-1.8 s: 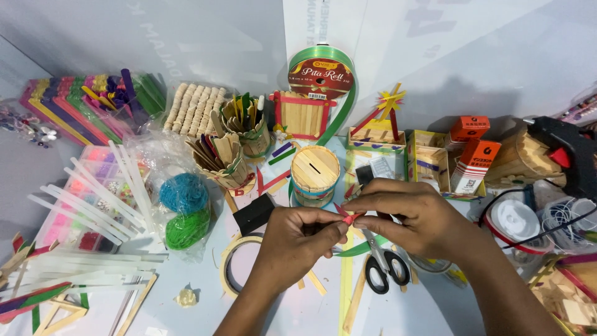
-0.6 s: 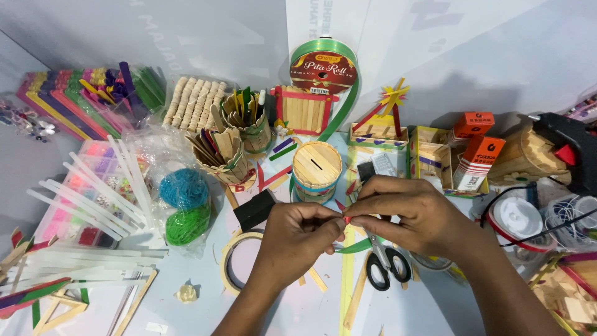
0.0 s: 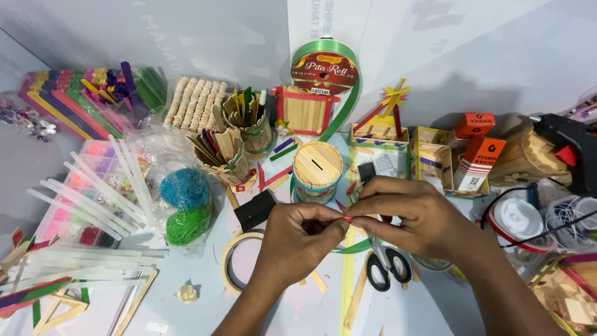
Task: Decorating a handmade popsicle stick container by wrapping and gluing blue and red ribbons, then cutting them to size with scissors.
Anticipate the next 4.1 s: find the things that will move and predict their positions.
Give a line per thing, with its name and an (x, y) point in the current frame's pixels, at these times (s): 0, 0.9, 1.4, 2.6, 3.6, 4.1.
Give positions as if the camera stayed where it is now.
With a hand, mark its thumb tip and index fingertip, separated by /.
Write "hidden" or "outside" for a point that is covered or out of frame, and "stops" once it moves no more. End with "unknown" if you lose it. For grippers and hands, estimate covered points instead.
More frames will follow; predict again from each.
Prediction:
black-handled scissors: (379, 249) (379, 249) (379, 249) (377, 245) (372, 250) (366, 245)
right hand: (357, 224)/(344, 215) (371, 222)/(366, 213) (357, 222)/(352, 223) (378, 271)/(384, 259) (366, 293)/(366, 244) (359, 278)/(359, 239)

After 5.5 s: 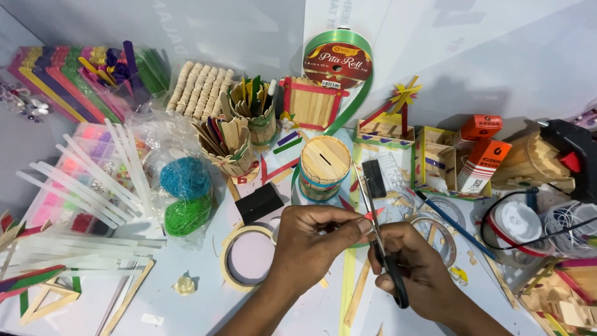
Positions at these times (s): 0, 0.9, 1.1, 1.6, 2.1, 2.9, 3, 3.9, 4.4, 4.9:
black-handled scissors: (381, 245) (386, 251) (388, 250) (383, 246) (392, 252) (397, 261) (403, 264) (422, 254) (384, 219) (433, 180)
red popsicle stick: (368, 217) (372, 224) (373, 224) (369, 226) (375, 234) (375, 240) (376, 241) (376, 243) (372, 246) (355, 203)
left hand: (369, 225)/(369, 220) (371, 230)/(372, 231) (372, 229)/(372, 234) (371, 232)/(371, 232) (373, 241)/(375, 239) (374, 246)/(375, 242) (375, 247)/(375, 242) (375, 248)/(375, 245) (373, 250)/(375, 252) (333, 207)/(326, 179)
right hand: (378, 274)/(369, 239) (391, 282)/(385, 250) (387, 282)/(380, 247) (385, 281)/(382, 247) (404, 288)/(392, 259) (408, 296)/(393, 257) (410, 299)/(395, 255) (415, 279)/(404, 236) (379, 252)/(380, 219) (399, 216)/(424, 186)

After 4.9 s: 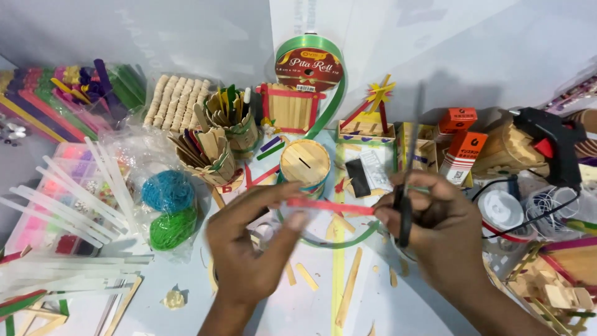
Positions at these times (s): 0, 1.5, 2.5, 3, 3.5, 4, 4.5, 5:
black-handled scissors: (408, 177) (378, 191) (388, 186) (358, 238) (355, 234) stops
red popsicle stick: (331, 206) (333, 185) (340, 168) (343, 166) stops
left hand: (306, 212)/(298, 185) (341, 220)/(341, 224) (333, 208)/(336, 205) (335, 210)/(339, 207) (335, 208)/(338, 205) (336, 207)/(338, 205) (334, 206)/(338, 207) (336, 210)/(340, 209)
right hand: (378, 215)/(400, 184) (351, 221)/(369, 190) (360, 221)/(374, 193) (352, 267)/(344, 238) (347, 263)/(343, 230) stops

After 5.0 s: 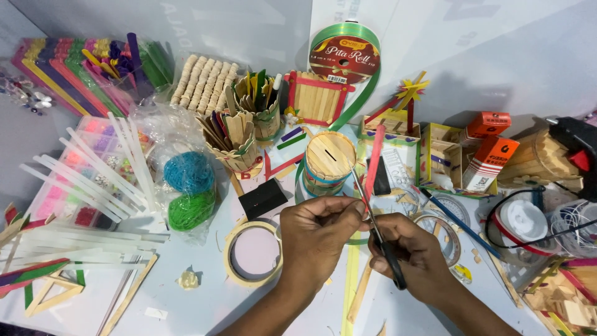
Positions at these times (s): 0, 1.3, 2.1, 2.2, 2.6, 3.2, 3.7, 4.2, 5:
black-handled scissors: (377, 230) (377, 236) (389, 237) (391, 239) (381, 240) (379, 243) (407, 229) (360, 246) (372, 260)
red popsicle stick: (375, 161) (370, 169) (356, 151) stops
small red stick piece: hidden hidden (370, 220) (371, 221) (371, 222) (370, 225) (352, 202) (330, 185) hidden
left hand: (362, 206)/(365, 205) (362, 209)/(366, 208) (371, 217)/(372, 215) (375, 218)/(376, 218) (370, 217)/(372, 216) (367, 218)/(372, 218) (350, 205)/(350, 198) (321, 194)/(329, 187) (365, 206)/(370, 208)
right hand: (370, 258)/(364, 229) (367, 259)/(365, 229) (386, 267)/(376, 237) (385, 269)/(376, 241) (372, 270)/(370, 239) (368, 268)/(365, 240) (401, 251)/(399, 218) (374, 279)/(378, 265) (379, 216)/(374, 200)

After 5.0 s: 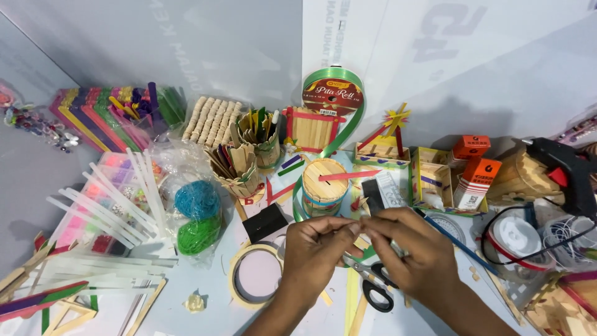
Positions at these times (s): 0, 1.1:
red popsicle stick: (348, 175) (364, 199)
round popsicle stick container with slotted lid: (325, 186) (337, 201)
left hand: (358, 225)/(363, 227) (340, 230)/(341, 170)
right hand: (370, 233)/(364, 219) (373, 265)/(362, 269)

